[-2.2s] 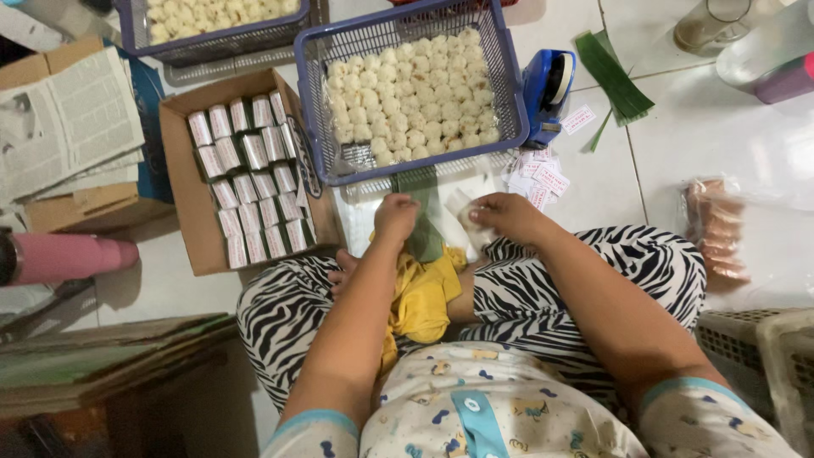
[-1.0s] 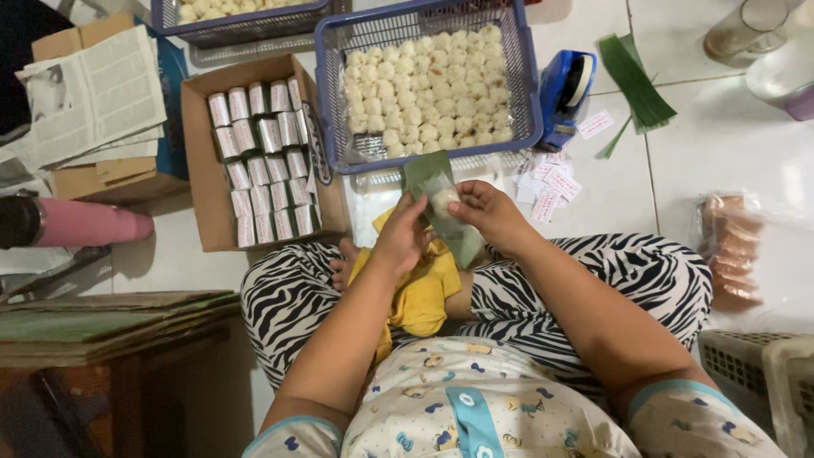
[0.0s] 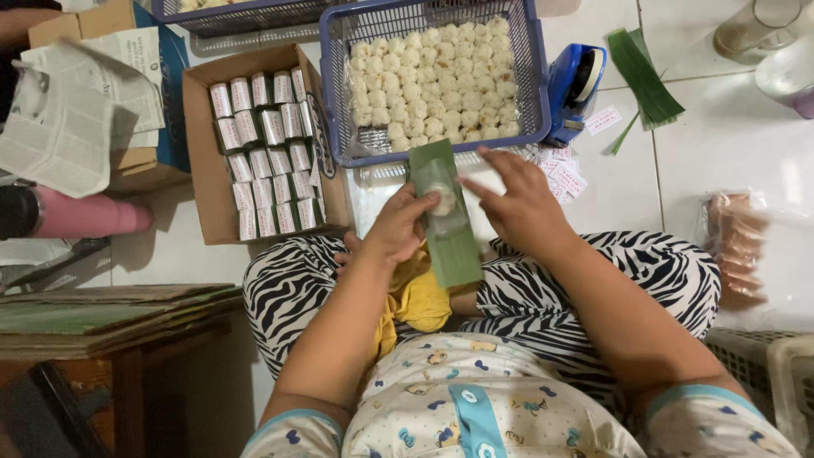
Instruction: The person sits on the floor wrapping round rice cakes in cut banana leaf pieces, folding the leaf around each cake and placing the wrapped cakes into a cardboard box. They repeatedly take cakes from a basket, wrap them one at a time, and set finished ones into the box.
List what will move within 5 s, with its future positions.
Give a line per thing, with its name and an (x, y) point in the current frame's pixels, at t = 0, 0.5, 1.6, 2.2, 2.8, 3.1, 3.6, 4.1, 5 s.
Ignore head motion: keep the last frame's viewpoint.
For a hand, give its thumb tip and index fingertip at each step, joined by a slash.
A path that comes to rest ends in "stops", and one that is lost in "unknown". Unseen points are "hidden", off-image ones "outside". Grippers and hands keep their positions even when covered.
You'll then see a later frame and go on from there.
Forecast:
green banana leaf piece: (444, 214) (445, 228) (461, 212) (446, 218) (455, 205) (458, 203) (473, 193) (466, 193) (457, 200)
left hand: (434, 194)/(441, 183) (439, 212)/(450, 200) (458, 215)/(462, 211) (446, 210)/(450, 195) (447, 219)/(447, 197) (454, 218)/(453, 197) (387, 189)/(362, 186) (392, 178)/(372, 174) (455, 212)/(441, 198)
right hand: (484, 206)/(463, 180) (461, 255)/(431, 239) (470, 216)/(467, 209) (468, 221)/(454, 205) (463, 217)/(457, 196) (470, 213)/(465, 201) (482, 191)/(475, 189) (475, 191)/(469, 188) (469, 200)/(459, 198)

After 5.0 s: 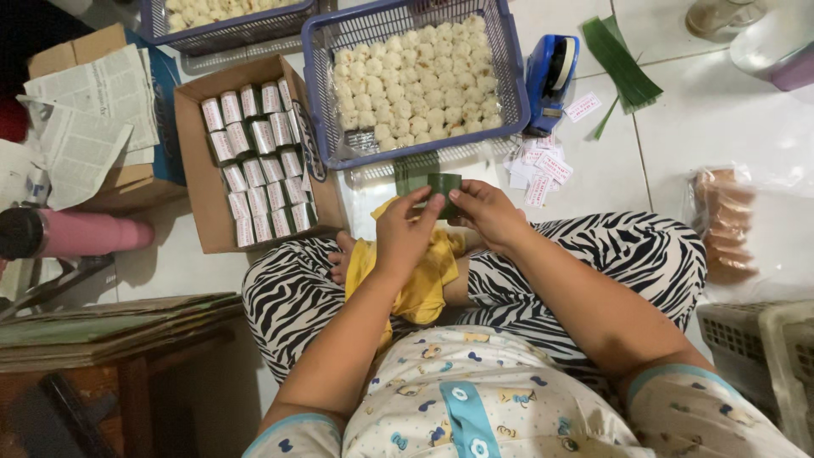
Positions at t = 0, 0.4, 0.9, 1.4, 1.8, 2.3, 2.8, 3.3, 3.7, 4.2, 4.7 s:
green banana leaf piece: (444, 193) (441, 189) (436, 192) (391, 172) (384, 176) (390, 188) (397, 194) (397, 195) (400, 196) (407, 198) (422, 200)
clear plastic wrapper: hidden hidden hidden hidden hidden (420, 182) (425, 186) (426, 185) (427, 185) (429, 184) (440, 187)
white label with red print: hidden hidden hidden hidden hidden hidden hidden hidden (540, 158) (476, 184) (451, 187)
left hand: (441, 204)/(428, 192) (441, 202)/(425, 187) (434, 201)/(431, 191) (392, 184)/(388, 172) (388, 185)/(385, 173) (390, 195)/(388, 183) (395, 201)/(394, 188) (395, 200)/(395, 189) (398, 202)/(398, 190) (408, 202)/(406, 189) (423, 206)/(421, 188)
right hand: (456, 192)/(446, 191) (456, 193)/(446, 189) (449, 199)/(447, 188) (402, 175)/(399, 165) (395, 178)/(393, 168) (535, 164)/(552, 176) (556, 167)/(565, 152) (545, 157)/(567, 159) (544, 149)/(545, 151) (479, 177)/(475, 172) (458, 182)/(460, 180)

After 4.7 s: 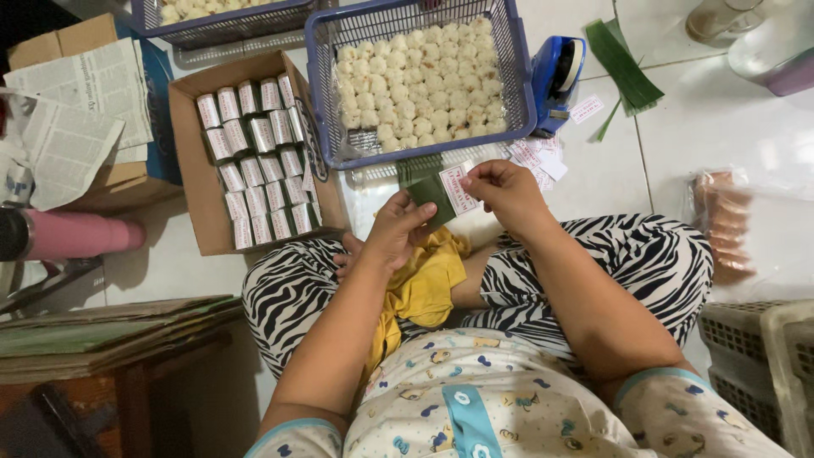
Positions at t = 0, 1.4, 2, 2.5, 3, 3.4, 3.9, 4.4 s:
green banana leaf piece: (430, 201) (441, 206) (440, 207) (450, 209) (448, 214) (437, 215) (441, 211) (434, 211)
white label with red print: (459, 188) (444, 214) (441, 213) (448, 216) (452, 220) hidden hidden hidden
left hand: (431, 207)/(428, 189) (446, 210)/(442, 194) (447, 209)/(435, 195) (457, 205)/(449, 195) (448, 202)/(449, 197) (435, 198)/(438, 193) (447, 226)/(441, 208) (451, 220)/(442, 203)
right hand: (466, 183)/(468, 181) (462, 203)/(450, 191) (472, 192)/(467, 173) (469, 206)/(465, 194) (468, 207)/(491, 174) (454, 232)/(441, 212) (458, 225)/(454, 201) (455, 230)/(449, 193)

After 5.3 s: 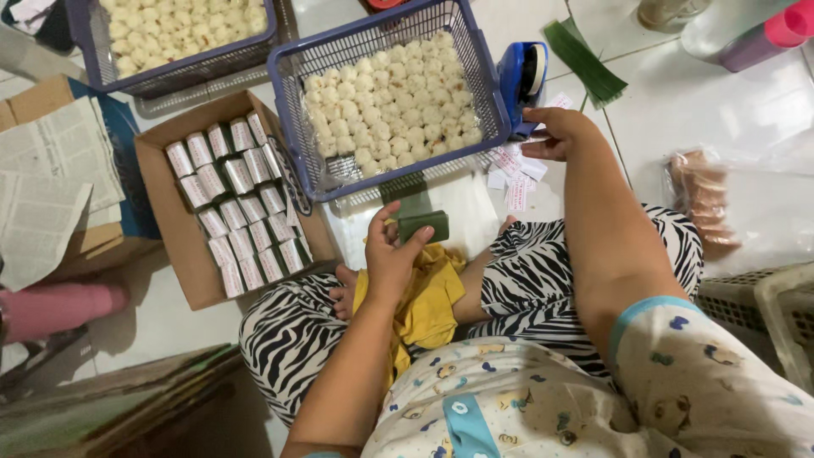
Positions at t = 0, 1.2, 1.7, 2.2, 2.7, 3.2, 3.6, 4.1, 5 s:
green banana leaf piece: (422, 228) (434, 225) (442, 234) (446, 225) (439, 241) (450, 253) (446, 255) (255, 201) (260, 204)
white label with red print: hidden hidden hidden (440, 217) (445, 234) (449, 249) (443, 252) (254, 201) (266, 201)
left hand: (427, 231)/(400, 203) (436, 229)/(419, 204) (442, 243)/(430, 224) (439, 249)/(436, 236) (439, 253)/(428, 228) (449, 284)/(435, 238) (449, 281)/(433, 228) (281, 203)/(257, 201) (288, 198)/(291, 190)
right hand: (521, 110)/(521, 117) (448, 222)/(445, 185) (469, 215)/(468, 187) (458, 232)/(459, 194) (449, 246)/(445, 220) (467, 269)/(450, 225) (460, 272)/(449, 221) (464, 206)/(465, 182) (455, 212)/(457, 193)

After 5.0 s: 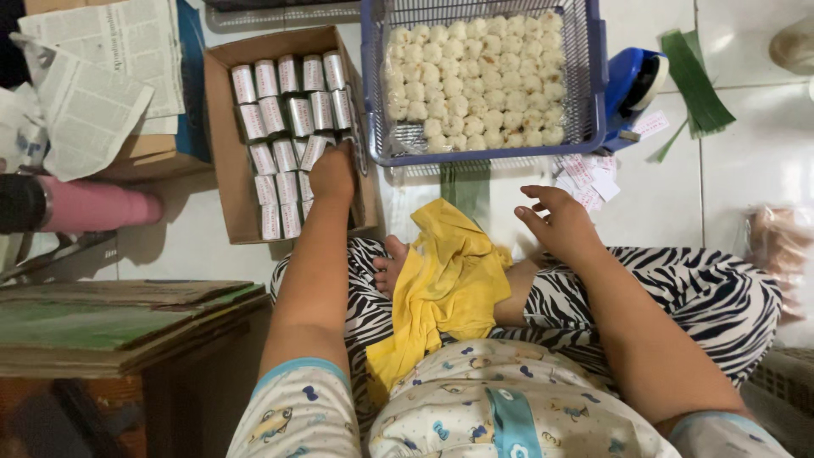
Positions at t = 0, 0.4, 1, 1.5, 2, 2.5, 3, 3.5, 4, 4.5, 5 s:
white label with red print: hidden (458, 212) (568, 184) (552, 188) (566, 178) hidden hidden hidden hidden hidden hidden
translucent plastic sheet: hidden hidden hidden hidden (516, 216) (512, 212) (512, 210) (499, 223) (462, 107) (447, 118) (457, 117)
left hand: (344, 152)/(347, 144) (463, 216)/(452, 198) (323, 159)/(299, 142) (351, 146)/(328, 134) (401, 172)/(390, 153) (495, 211)/(470, 189) (493, 201)/(496, 183) (471, 194)/(486, 193) (504, 226)/(506, 219) (509, 255)/(507, 242) (514, 253)/(515, 244)
right hand: (519, 212)/(525, 192) (480, 232)/(474, 208) (568, 195)/(574, 186) (559, 195)/(565, 194) (546, 184)/(568, 184) (522, 203)/(533, 198) (524, 186)/(530, 223) (515, 192)/(495, 192) (440, 119)/(442, 116) (417, 147)/(429, 130) (436, 117)/(442, 108)

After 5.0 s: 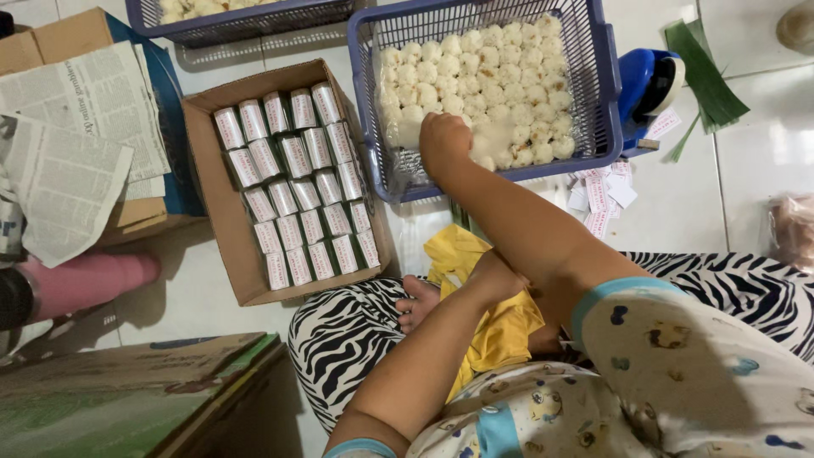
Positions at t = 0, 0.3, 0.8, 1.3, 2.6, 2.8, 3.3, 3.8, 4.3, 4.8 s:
translucent plastic sheet: (458, 134) (458, 132) (467, 133) (476, 125) (519, 229) (528, 251) (552, 258) (558, 269) (541, 266) (539, 257)
round white rice cake: hidden hidden hidden (463, 136) (531, 226) (536, 247) (551, 260) (539, 270) (548, 276) (538, 267)
left hand: (537, 274)/(535, 262) (544, 269)/(538, 242) (537, 269)/(536, 255) (545, 260)/(532, 244) (508, 251)/(503, 219) (506, 239)/(532, 222) (511, 236)/(543, 215) (508, 243)/(546, 227) (535, 273)/(541, 254) (540, 267)/(530, 240)
right hand: (436, 136)/(441, 126) (443, 136)/(450, 126) (446, 136)/(449, 132) (461, 142)/(473, 139) (540, 227)/(523, 199) (544, 251)/(535, 219) (569, 265)/(595, 221) (595, 310)/(601, 299) (581, 264)/(581, 255) (588, 292)/(588, 277)

